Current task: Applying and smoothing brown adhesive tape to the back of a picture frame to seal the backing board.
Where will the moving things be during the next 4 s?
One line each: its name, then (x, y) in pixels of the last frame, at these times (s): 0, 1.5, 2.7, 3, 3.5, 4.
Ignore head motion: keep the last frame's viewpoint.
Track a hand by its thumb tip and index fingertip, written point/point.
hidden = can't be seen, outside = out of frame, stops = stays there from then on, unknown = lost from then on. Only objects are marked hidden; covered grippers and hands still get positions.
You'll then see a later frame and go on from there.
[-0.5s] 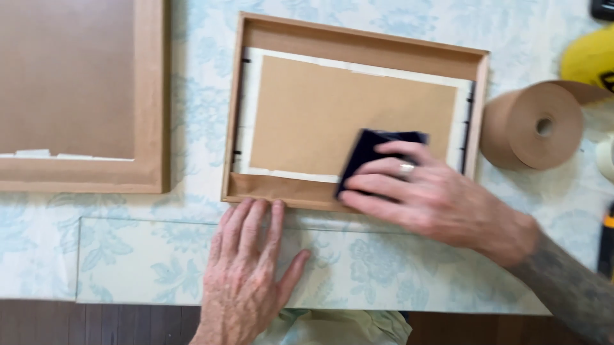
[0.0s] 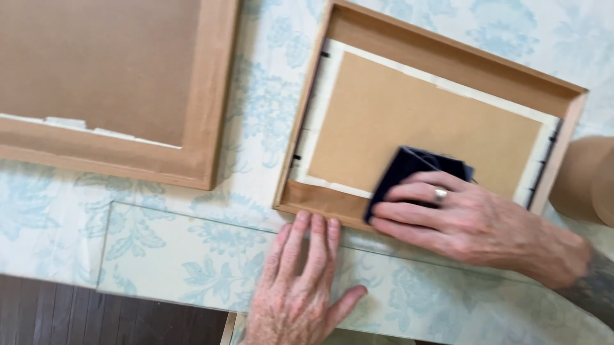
dark navy folded cloth: (411, 180) (328, 159) (414, 182) (515, 209) (534, 199) (539, 211)
left hand: (372, 291)/(335, 223) (369, 298)/(332, 228) (361, 288)/(332, 227) (360, 284)/(329, 224) (355, 282)/(328, 226) (348, 240)/(330, 219)
right hand: (408, 232)/(373, 220) (313, 203)/(285, 199) (400, 226)/(374, 220) (503, 246)/(473, 243) (542, 251)/(512, 239) (542, 257)/(512, 246)

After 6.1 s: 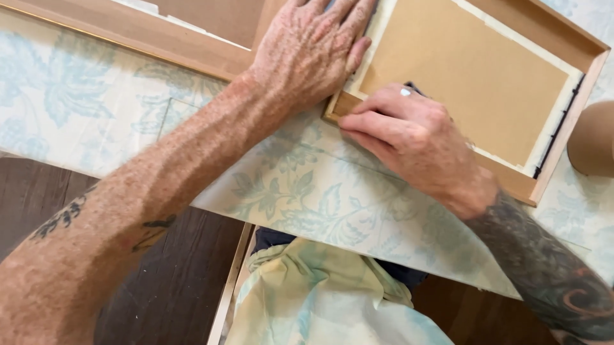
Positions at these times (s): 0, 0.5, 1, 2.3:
dark navy folded cloth: (411, 90) (388, 86) (489, 146) (579, 162)
right hand: (351, 134)/(351, 125) (350, 138)/(339, 125) (466, 183)/(452, 175) (578, 199)/(549, 195)

